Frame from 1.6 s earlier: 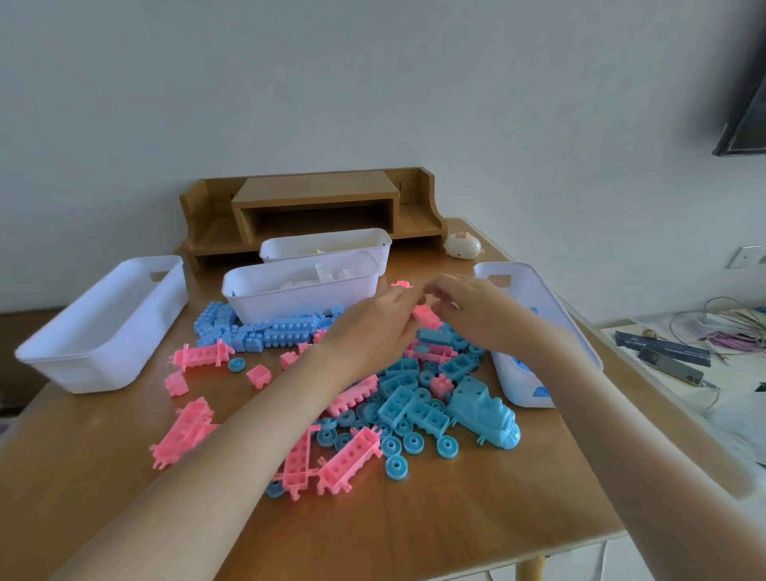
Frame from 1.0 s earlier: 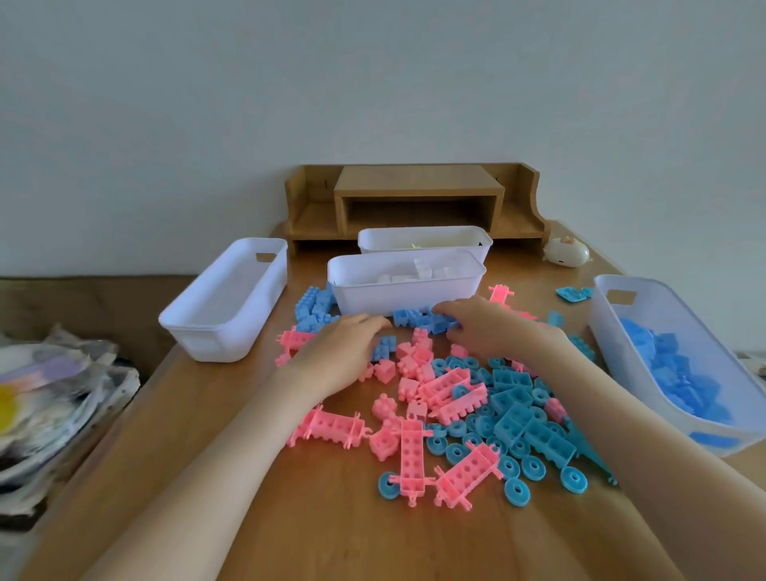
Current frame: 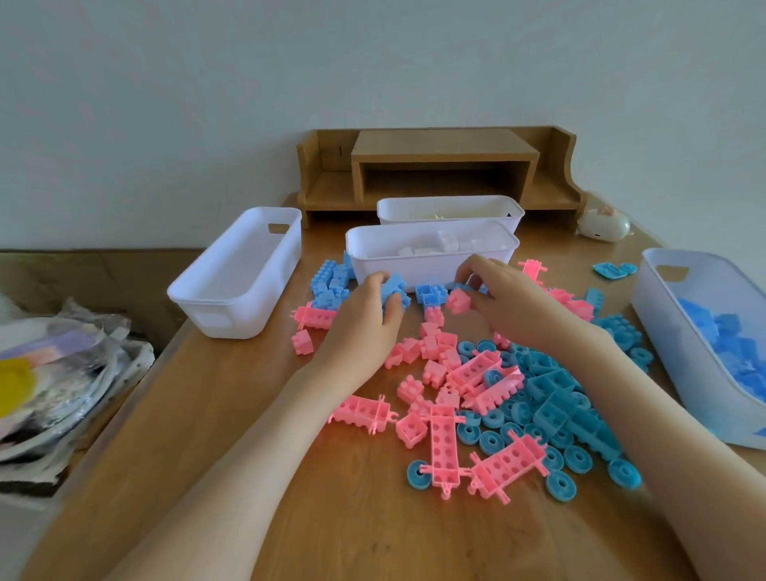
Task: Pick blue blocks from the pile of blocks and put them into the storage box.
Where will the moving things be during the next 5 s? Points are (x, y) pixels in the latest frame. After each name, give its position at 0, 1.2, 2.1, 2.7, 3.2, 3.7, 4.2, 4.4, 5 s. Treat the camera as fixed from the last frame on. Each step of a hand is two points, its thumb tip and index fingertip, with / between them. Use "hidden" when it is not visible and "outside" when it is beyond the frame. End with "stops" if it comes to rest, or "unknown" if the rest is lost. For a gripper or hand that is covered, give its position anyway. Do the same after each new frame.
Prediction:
bunch of blue blocks: (393, 291) (405, 264) hidden hidden hidden hidden hidden hidden hidden
bunch of blue blocks: (470, 286) (449, 286) hidden hidden hidden hidden hidden hidden hidden
handful of small blue blocks: hidden hidden (361, 307) (361, 307) (361, 307) (368, 321) (379, 323) (381, 321) (373, 309)
left hand: (398, 287)/(392, 263) (447, 259)/(433, 256) outside/(690, 271) (508, 307)/(518, 298) (329, 305)/(338, 289) (341, 298)/(331, 289) (341, 307)/(338, 287) (334, 300)/(336, 273) (338, 298)/(325, 274)
right hand: (465, 285)/(456, 277) (467, 264)/(441, 260) outside/(736, 278) (587, 305)/(561, 285) (407, 309)/(380, 288) (354, 331)/(345, 301) (374, 333)/(362, 318) (376, 327)/(362, 312) (361, 302)/(357, 311)

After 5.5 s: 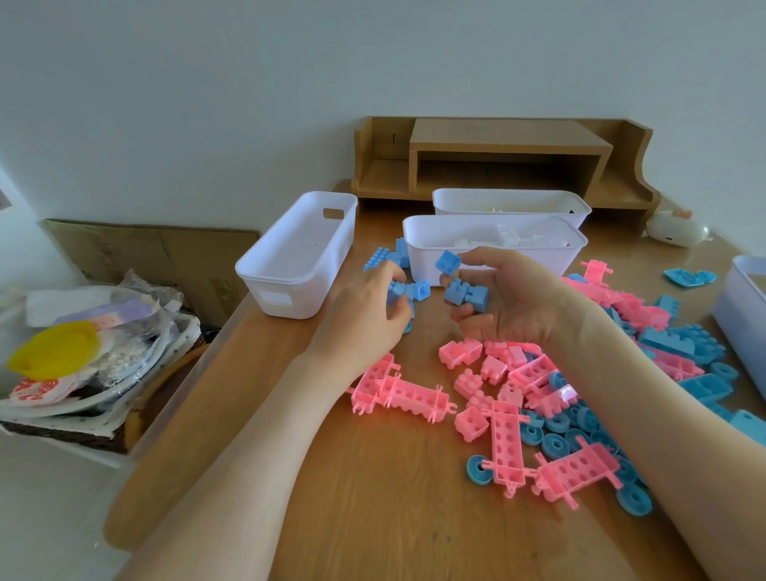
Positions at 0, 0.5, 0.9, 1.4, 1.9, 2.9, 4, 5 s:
handful of small blue blocks: (462, 285) (470, 293) (466, 297) (462, 308) (611, 254) outside hidden hidden
handful of blue blocks: (400, 291) (400, 288) (397, 286) (405, 296) (547, 262) outside hidden hidden
cluster of blue blocks: hidden hidden hidden hidden (409, 290) (409, 290) (409, 290) (387, 287)
left hand: (407, 288)/(406, 268) (395, 276)/(394, 283) (408, 277)/(395, 273) (431, 296)/(410, 281) (545, 247)/(525, 252) outside (392, 294)/(418, 269) (381, 301)/(385, 254)
right hand: (451, 264)/(434, 282) (460, 277)/(441, 291) (447, 272)/(430, 296) (428, 287)/(419, 299) (594, 244)/(577, 254) outside (454, 290)/(425, 267) (398, 298)/(382, 264)

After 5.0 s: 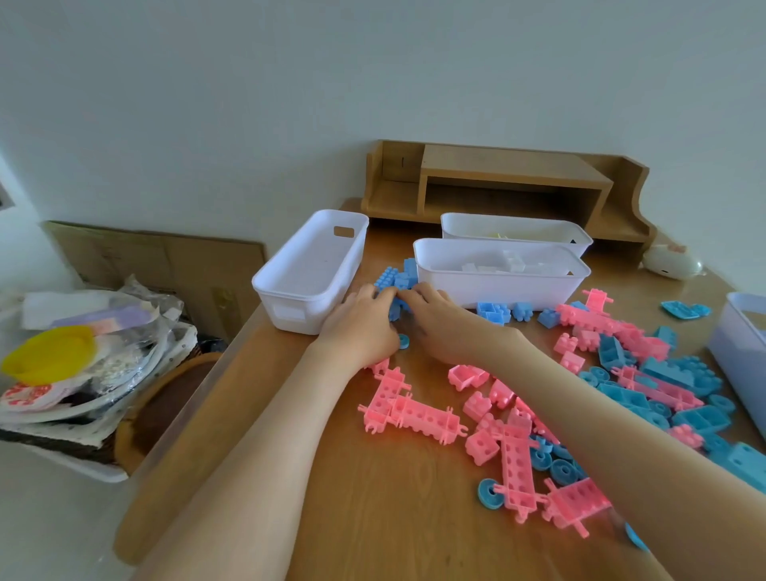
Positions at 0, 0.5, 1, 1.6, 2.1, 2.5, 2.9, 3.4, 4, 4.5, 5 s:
cluster of blue blocks: (396, 307) (401, 307) (401, 301) (401, 314) (456, 295) (622, 288) outside outside hidden hidden hidden
left hand: (391, 320)/(396, 274) (393, 311)/(397, 285) (392, 307)/(392, 285) (391, 307)/(394, 285) (451, 299)/(453, 275) (634, 288)/(625, 264) outside outside outside (618, 325)/(624, 329) (465, 324)/(501, 306)
right hand: (407, 318)/(392, 284) (400, 313)/(391, 287) (401, 321)/(392, 280) (405, 314)/(396, 296) (457, 297)/(451, 281) (666, 290)/(652, 283) outside outside outside (632, 318)/(611, 289) (548, 313)/(518, 287)

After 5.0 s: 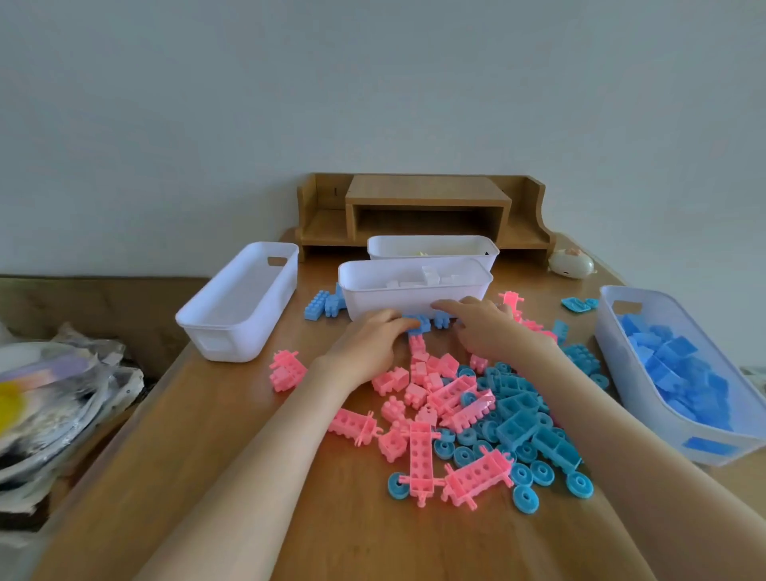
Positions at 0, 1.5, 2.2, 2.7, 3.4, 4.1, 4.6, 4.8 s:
few small blue blocks: (418, 325) (401, 337) (401, 323) (413, 326) (403, 335) (645, 322) hidden hidden
few small blue blocks: (442, 320) (443, 334) (431, 324) (443, 314) (477, 334) (680, 324) (686, 338) hidden
left hand: (386, 335)/(419, 317) (403, 334)/(402, 324) (407, 318)/(411, 307) (410, 325)/(414, 324) (387, 334)/(410, 333) (663, 318)/(671, 324) (656, 354)/(675, 313) (662, 356)/(662, 297)
right hand: (458, 318)/(434, 298) (433, 338)/(418, 298) (428, 325)/(418, 316) (433, 318)/(421, 314) (472, 336)/(459, 330) (673, 329)/(658, 316) (684, 333)/(665, 330) (668, 325)/(639, 299)

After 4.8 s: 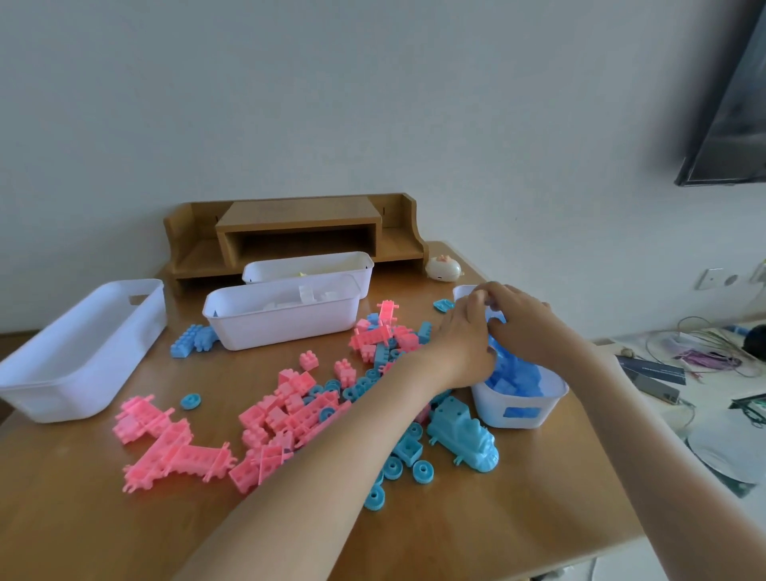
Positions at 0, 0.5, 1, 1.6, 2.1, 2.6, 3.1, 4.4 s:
small blue blocks: (373, 319) (373, 319) (375, 332) (372, 321) (364, 331) (417, 295) hidden hidden
left hand: (491, 343)/(488, 292) (372, 342)/(378, 328) (321, 345)/(329, 328) (306, 344)/(320, 325) (295, 353)/(317, 338) (365, 324)/(376, 308) (406, 328)/(437, 318) (134, 377)/(159, 345)
right hand: (495, 316)/(474, 296) (413, 327)/(386, 290) (385, 342)/(371, 315) (373, 319)/(368, 309) (362, 338)/(353, 329) (395, 300)/(400, 295) (490, 305)/(481, 300) (174, 383)/(175, 339)

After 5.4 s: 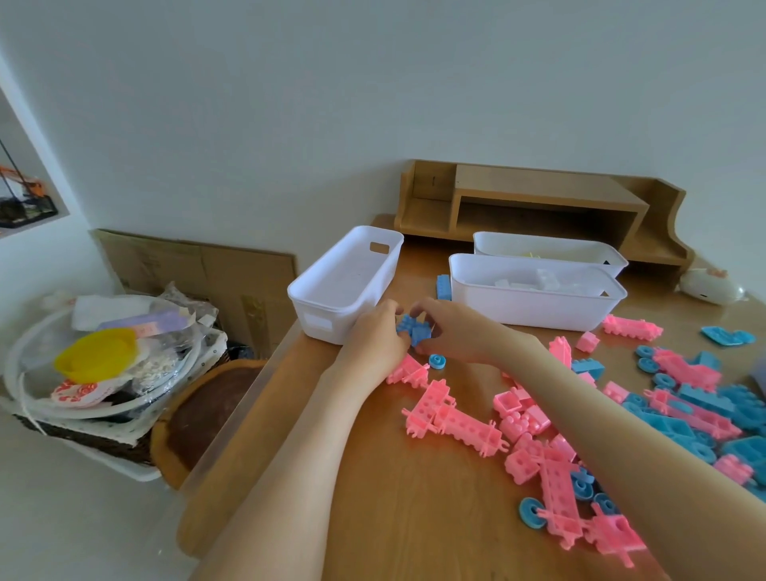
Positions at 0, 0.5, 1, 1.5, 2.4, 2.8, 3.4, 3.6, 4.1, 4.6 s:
long blue studded block: (405, 325) (403, 309) (406, 304) (399, 308) (401, 312) (410, 297) (516, 338) (562, 344) hidden hidden
bunch of blue bricks: (421, 332) (426, 315) (424, 308) (417, 305) (405, 300) (451, 299) (552, 327) (599, 347) outside outside
left hand: (400, 323)/(398, 299) (395, 307)/(386, 285) (411, 310)/(395, 283) (396, 299)/(390, 289) (392, 308)/(389, 303) (394, 295)/(397, 301) (548, 314)/(550, 316) (600, 320)/(601, 324) outside (699, 336)/(704, 309)
right hand: (413, 344)/(406, 315) (412, 322)/(414, 308) (420, 314)/(417, 314) (424, 310)/(435, 291) (413, 312)/(412, 297) (459, 297)/(452, 299) (552, 303)/(533, 313) (592, 316)/(589, 331) outside outside

